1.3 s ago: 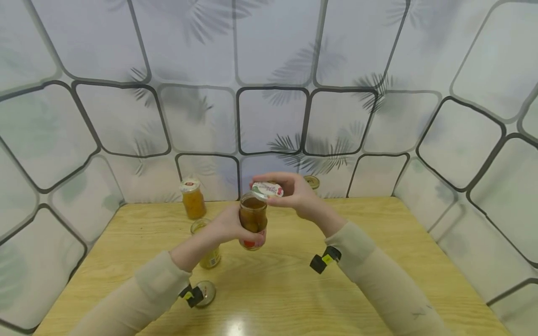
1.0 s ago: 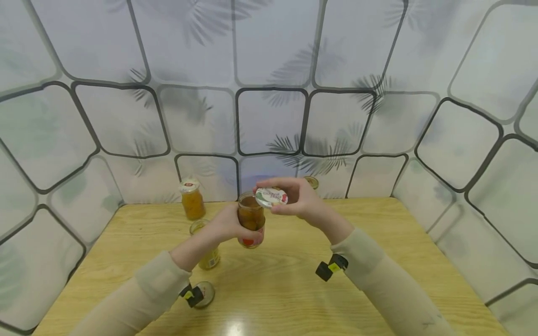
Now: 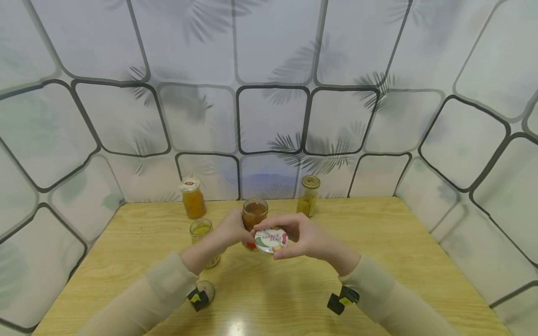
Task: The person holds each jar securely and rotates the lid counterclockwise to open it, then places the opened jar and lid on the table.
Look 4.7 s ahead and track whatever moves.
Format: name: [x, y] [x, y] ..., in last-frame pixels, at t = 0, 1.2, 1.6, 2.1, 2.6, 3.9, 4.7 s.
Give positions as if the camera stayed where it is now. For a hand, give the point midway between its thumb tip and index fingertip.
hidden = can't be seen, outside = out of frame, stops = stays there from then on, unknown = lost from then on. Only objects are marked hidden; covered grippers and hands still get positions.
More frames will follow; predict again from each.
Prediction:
red-labeled jar of dark fruit: [253, 221] [255, 234] [255, 238] stops
white patterned jar lid: [271, 240] [259, 278] [258, 286] [256, 289] [255, 292] stops
left hand: [260, 232] [261, 243] stops
right hand: [263, 240] [252, 281] [251, 289] [249, 292] stops

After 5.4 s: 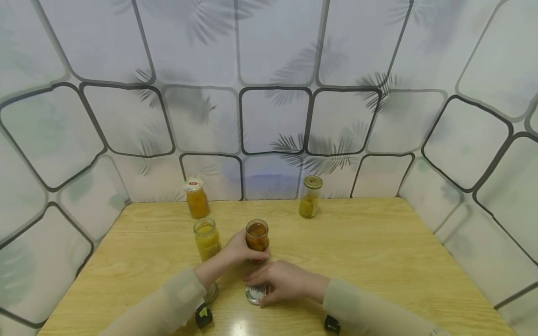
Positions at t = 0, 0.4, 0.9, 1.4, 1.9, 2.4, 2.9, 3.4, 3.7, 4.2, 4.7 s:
right hand: [251, 293] [251, 295] [250, 289] [254, 268] [259, 246] [271, 223] [293, 199] [312, 189] [317, 188] [313, 197] [309, 204]

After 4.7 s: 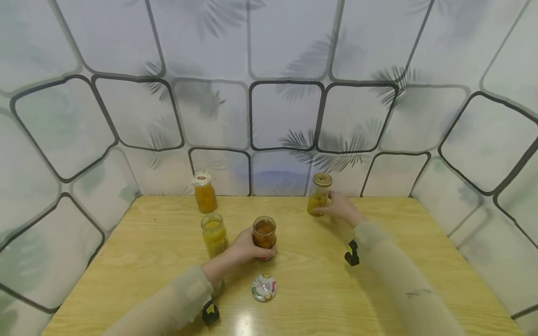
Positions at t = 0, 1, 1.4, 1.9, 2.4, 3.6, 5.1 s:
half-full jar of yellow fruit: [319, 198] [318, 196] [318, 197] [317, 191] [321, 189] [310, 197] [292, 219]
gold metal jar lid: [323, 179] [322, 179] [322, 181] [321, 171] [323, 165] [310, 170] [288, 196]
left hand: [272, 243] [272, 242] [272, 242] [273, 241] [272, 239] [269, 212] [299, 186]
right hand: [317, 202] [313, 197] [313, 198] [310, 192] [311, 191] [298, 201] [280, 222]

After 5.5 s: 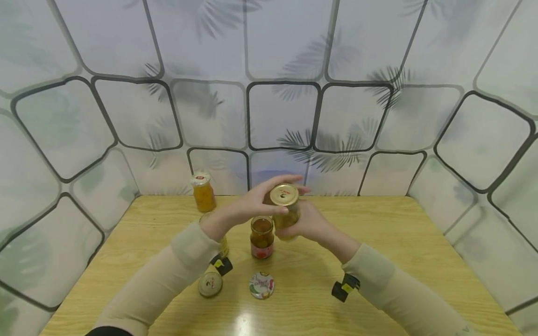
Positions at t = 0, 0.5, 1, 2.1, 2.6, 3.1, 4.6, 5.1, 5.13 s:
half-full jar of yellow fruit: [286, 217] [288, 217] [292, 213] [296, 213] [298, 212] [306, 208] [318, 204] stops
gold metal jar lid: [284, 194] [287, 195] [291, 190] [295, 190] [295, 189] [292, 190] [309, 246] [314, 270] [313, 272]
left hand: [298, 192] [300, 199] [302, 191] [301, 192] [301, 190] [297, 191] [314, 246] [317, 271] [317, 273]
right hand: [276, 221] [278, 218] [282, 216] [286, 216] [288, 216] [294, 211] [307, 208] [306, 213] [306, 214]

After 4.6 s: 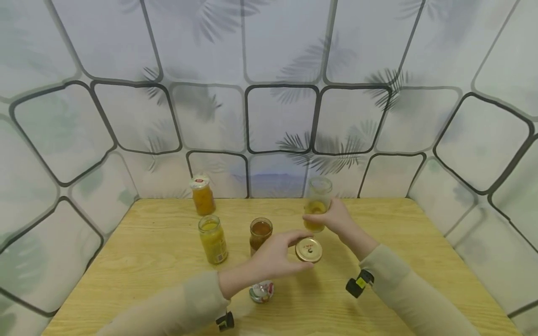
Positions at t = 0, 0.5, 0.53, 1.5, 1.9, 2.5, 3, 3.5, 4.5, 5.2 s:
half-full jar of yellow fruit: [317, 206] [315, 210] [315, 210] [316, 222] [316, 226] [315, 231] [314, 234] [313, 239] stops
gold metal jar lid: [308, 249] [313, 273] [313, 275] [313, 290] stops
left hand: [313, 249] [317, 275] [317, 276] [313, 292] [312, 294] [311, 296] stops
right hand: [307, 211] [305, 216] [305, 217] [307, 230] [306, 232] [305, 236] [305, 242] [304, 246] [301, 243] [300, 243]

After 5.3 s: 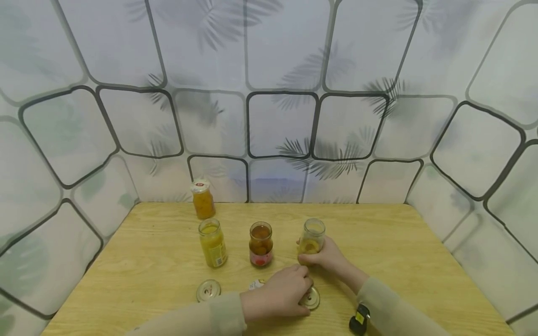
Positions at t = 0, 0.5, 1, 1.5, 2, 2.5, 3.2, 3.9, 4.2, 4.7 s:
left hand: [309, 304] [310, 301] [310, 284] [302, 260] [289, 236] [263, 197] [227, 172] [198, 178] [192, 178] [191, 185]

